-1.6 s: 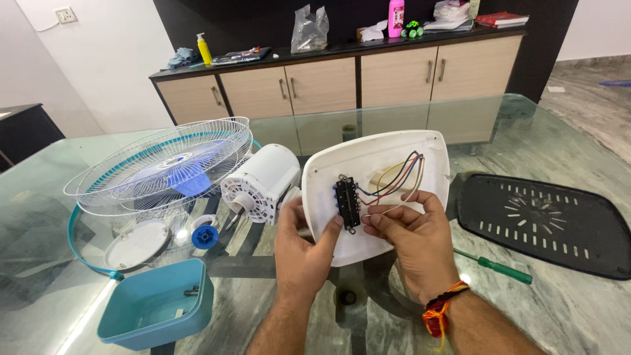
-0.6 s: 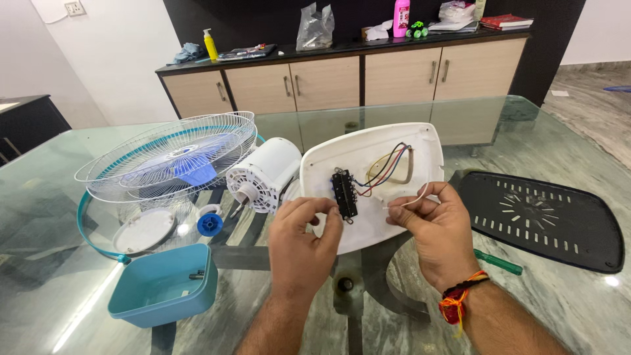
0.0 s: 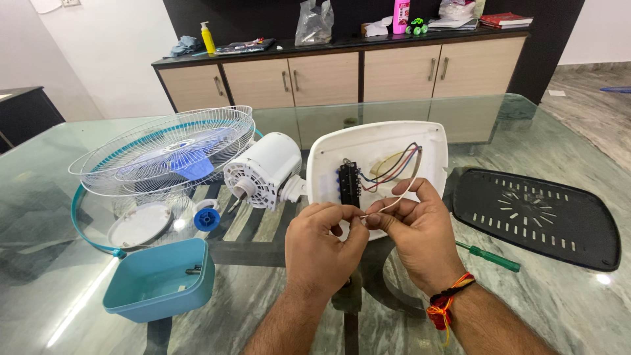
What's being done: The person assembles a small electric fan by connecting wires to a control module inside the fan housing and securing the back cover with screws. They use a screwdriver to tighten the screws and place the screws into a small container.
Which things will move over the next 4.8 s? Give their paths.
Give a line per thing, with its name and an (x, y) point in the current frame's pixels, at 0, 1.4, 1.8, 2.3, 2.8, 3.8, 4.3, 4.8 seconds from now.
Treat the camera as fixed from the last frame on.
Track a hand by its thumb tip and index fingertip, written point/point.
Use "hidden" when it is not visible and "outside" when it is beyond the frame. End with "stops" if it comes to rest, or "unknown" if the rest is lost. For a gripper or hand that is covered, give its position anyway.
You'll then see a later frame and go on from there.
left hand: (361, 220)/(359, 215) (349, 206)/(337, 195) stops
right hand: (376, 213)/(391, 191) (375, 204)/(375, 199) (370, 203)/(370, 197) stops

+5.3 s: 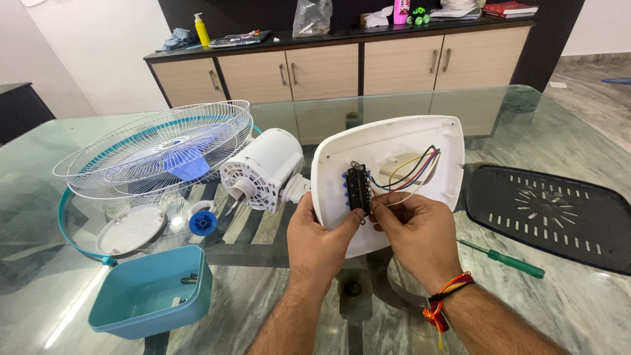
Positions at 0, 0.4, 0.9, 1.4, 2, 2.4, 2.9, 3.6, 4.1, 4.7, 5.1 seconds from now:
white fan base housing with motor: (387, 178) (391, 181) (390, 181) (392, 182) (393, 182) (391, 182) (389, 182) (390, 183) (390, 183) (376, 187) (364, 182)
left hand: (360, 213)/(345, 199) (362, 214)/(346, 198) (361, 215)/(345, 197) (363, 215)/(347, 200) (363, 215)/(347, 197) (362, 215)/(347, 198) (362, 211)/(346, 198) (359, 213)/(346, 198) (358, 213)/(345, 200) (339, 207)/(324, 197) (330, 211)/(295, 193)
right hand: (377, 207)/(372, 207) (379, 205)/(375, 203) (379, 209)/(374, 202) (376, 209)/(376, 205) (378, 207)/(376, 205) (376, 208)/(376, 205) (376, 210)/(376, 204) (375, 211)/(375, 211) (377, 215)/(381, 206) (532, 239)/(543, 219) (560, 281)/(575, 270)

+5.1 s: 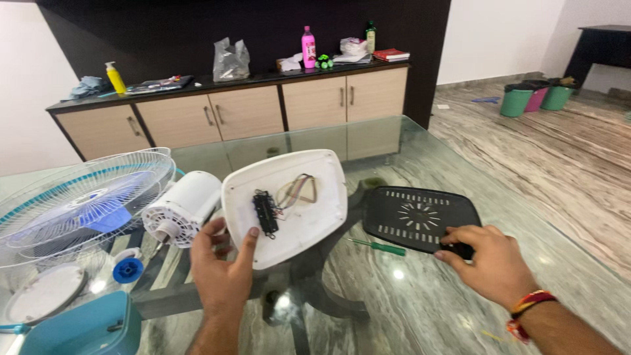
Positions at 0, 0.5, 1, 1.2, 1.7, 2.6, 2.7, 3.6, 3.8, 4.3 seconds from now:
white fan base housing with motor: (285, 205) (290, 206) (290, 206) (290, 206) (290, 206) (290, 206) (290, 206) (235, 173) (235, 169) (236, 167)
black vented cover plate: (420, 218) (429, 222) (438, 219) (437, 212) (448, 171) (305, 207) (304, 208) (284, 211) (282, 209) (283, 204)
left hand: (254, 233)/(223, 223) (314, 240)/(304, 232) (408, 218)/(375, 200) (396, 199)/(381, 178) (373, 224)/(361, 219) (264, 232)/(250, 212) (268, 228)/(247, 213) (235, 220)/(208, 199) (238, 214)/(210, 189) (237, 202)/(214, 181)
right hand: (435, 258)/(446, 248) (433, 255)/(466, 227) (436, 256)/(467, 229) (445, 260)/(467, 226) (459, 220)/(449, 213) (346, 200)/(352, 182) (347, 201)/(351, 186) (335, 209)/(335, 184) (335, 208)/(340, 176) (332, 196)/(339, 170)

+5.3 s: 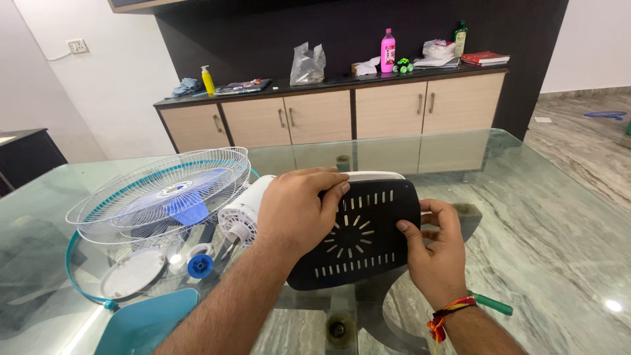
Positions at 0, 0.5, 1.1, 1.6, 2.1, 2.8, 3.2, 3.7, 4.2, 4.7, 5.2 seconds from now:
white fan base housing with motor: (373, 176) (373, 176) (375, 174) (372, 176) (371, 174) (359, 175) (297, 177) (308, 176) (318, 174) (315, 177) (299, 179)
black vented cover plate: (350, 235) (350, 235) (350, 230) (349, 235) (347, 233) (346, 232) (338, 230) (349, 227) (356, 227) (350, 230) (339, 229)
left hand: (344, 185)/(345, 178) (346, 183)/(342, 185) (346, 187)/(324, 174) (344, 203)/(332, 186) (345, 189)/(336, 182) (340, 191)/(312, 170) (297, 195)/(273, 170) (306, 230)/(271, 193) (313, 230)/(283, 187) (309, 219)/(282, 185) (316, 228)/(275, 194)
right hand: (401, 222)/(418, 204) (402, 224)/(413, 207) (397, 221)/(414, 206) (396, 224)/(406, 197) (394, 224)/(404, 198) (392, 221)/(401, 199) (386, 218)/(400, 211) (403, 214)/(415, 207) (406, 218)/(421, 185) (394, 218)/(414, 168) (351, 207)/(337, 178)

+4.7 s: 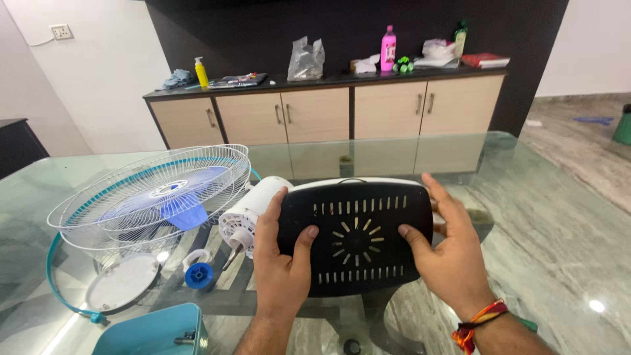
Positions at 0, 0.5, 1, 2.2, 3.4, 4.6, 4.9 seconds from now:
white fan base housing with motor: (320, 183) (306, 185) (306, 185) (315, 184) stops
black vented cover plate: (356, 240) (344, 239) stops
green-handled screwdriver: (527, 324) (527, 324) (527, 324) (527, 324) (339, 125) (332, 153) (420, 89)
left hand: (312, 227)/(284, 191) (320, 237)/(276, 200) (319, 237)/(279, 204) (313, 238)/(272, 204) (315, 238)/(276, 205) (316, 239)/(275, 204) (315, 236)/(268, 197)
right hand: (403, 227)/(425, 174) (358, 215)/(343, 183) (347, 192)/(342, 188) (462, 281)/(468, 252) (348, 134)/(337, 87) (345, 161)/(324, 140) (413, 104)/(415, 61)

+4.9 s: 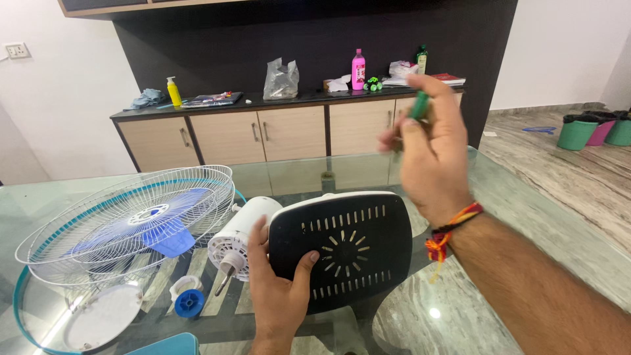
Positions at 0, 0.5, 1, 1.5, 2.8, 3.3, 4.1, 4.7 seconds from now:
white fan base housing with motor: (311, 199) (319, 197) (328, 200) (330, 200) (331, 201) (324, 207) stops
black vented cover plate: (341, 252) (342, 250) (348, 256) (353, 254) (367, 253) (363, 253) stops
green-handled screwdriver: (414, 116) (411, 205) (427, 262) (455, 269) (454, 291) stops
left hand: (312, 253)/(263, 217) (309, 251)/(281, 222) (313, 281)/(290, 243) (320, 281)/(298, 251) (331, 299)/(279, 264) outside outside outside/(152, 346)
right hand: (402, 126)/(402, 88) (388, 215)/(383, 204) (403, 264)/(398, 257) (446, 275)/(454, 253) (380, 281)/(377, 268) (380, 285)/(376, 272) (381, 286)/(375, 275) (383, 290)/(377, 275)

